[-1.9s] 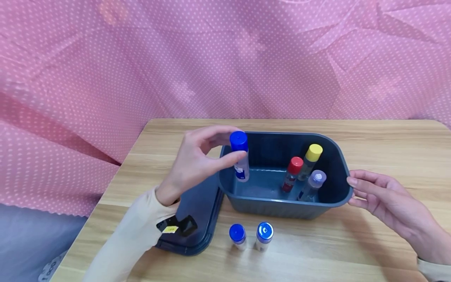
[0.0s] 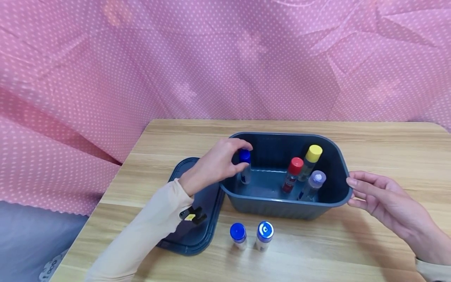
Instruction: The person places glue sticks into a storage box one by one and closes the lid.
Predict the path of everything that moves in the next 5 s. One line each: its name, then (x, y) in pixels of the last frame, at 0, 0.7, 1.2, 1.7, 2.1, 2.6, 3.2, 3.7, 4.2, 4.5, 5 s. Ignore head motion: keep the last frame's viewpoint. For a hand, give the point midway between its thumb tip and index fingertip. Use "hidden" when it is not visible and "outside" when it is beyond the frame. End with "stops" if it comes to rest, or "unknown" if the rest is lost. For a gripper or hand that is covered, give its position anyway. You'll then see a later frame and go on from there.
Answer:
clear glue stick with blue cap: (239, 236) (239, 236) (239, 236) (239, 236) (239, 236) (238, 237) (238, 235) (236, 222) (228, 204) (226, 186) (235, 166)
left hand: (247, 158) (238, 155) (232, 171) (227, 211) (235, 231) (236, 233) (237, 231) (235, 218) (224, 197) (221, 179) (232, 156)

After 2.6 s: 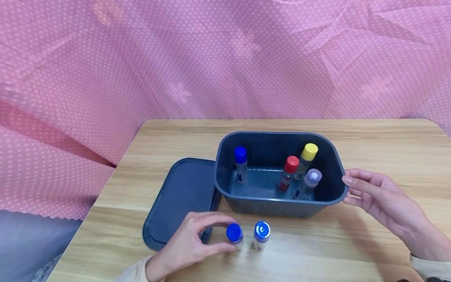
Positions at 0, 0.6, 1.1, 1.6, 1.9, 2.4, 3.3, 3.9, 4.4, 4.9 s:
clear glue stick with blue cap: (235, 237) (236, 235) (233, 222) (224, 203) (222, 186) (231, 165) (237, 167) (237, 171) (237, 180) (239, 179)
left hand: (234, 233) (235, 231) (232, 217) (220, 197) (216, 178) (227, 155) (232, 158) (238, 161) (239, 174) (240, 173)

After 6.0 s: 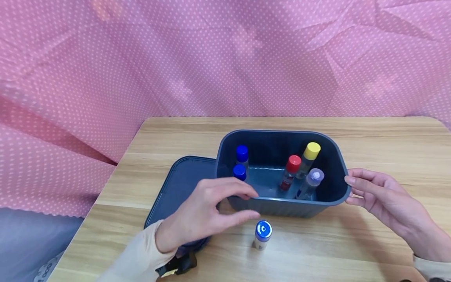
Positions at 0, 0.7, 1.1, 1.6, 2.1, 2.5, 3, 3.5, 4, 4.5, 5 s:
clear glue stick with blue cap: (263, 234) (263, 234) (263, 233) (262, 234) (263, 230) (263, 219) (262, 203) (258, 189) (253, 172) (251, 177) (254, 185)
left hand: (253, 207) (264, 231) (265, 231) (263, 232) (263, 227) (264, 216) (260, 196) (254, 173) (247, 159) (250, 173) (254, 182)

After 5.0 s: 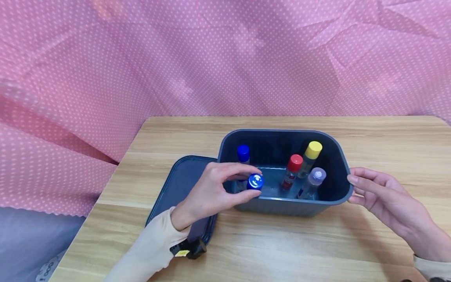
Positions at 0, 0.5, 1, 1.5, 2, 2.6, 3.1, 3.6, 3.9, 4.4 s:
clear glue stick with blue cap: (255, 186) (263, 186) (266, 184) (268, 185) stops
left hand: (256, 184) (264, 185) (268, 180) (270, 183) (269, 183) (268, 183) (259, 178) (244, 172) (234, 171) (215, 165)

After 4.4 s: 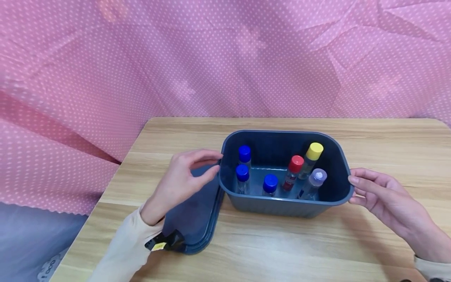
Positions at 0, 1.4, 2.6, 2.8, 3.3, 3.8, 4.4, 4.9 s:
left hand: (217, 163) (188, 177) (182, 181) (182, 181) (178, 182) (176, 183) (174, 184) (164, 184)

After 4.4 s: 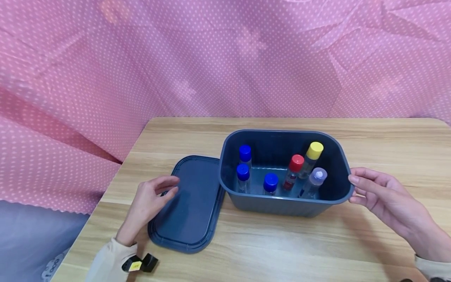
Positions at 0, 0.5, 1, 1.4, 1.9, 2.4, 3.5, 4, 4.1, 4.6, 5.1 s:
dark blue storage box lid: (187, 204) (187, 204) (187, 204) (187, 204) (187, 203) (185, 200) (182, 118) (230, 115) (239, 120) (262, 134) (275, 130)
left hand: (175, 184) (165, 184) (156, 187) (156, 199) (153, 207) (153, 202) (153, 146) (187, 143) (195, 145) (216, 151) (200, 122)

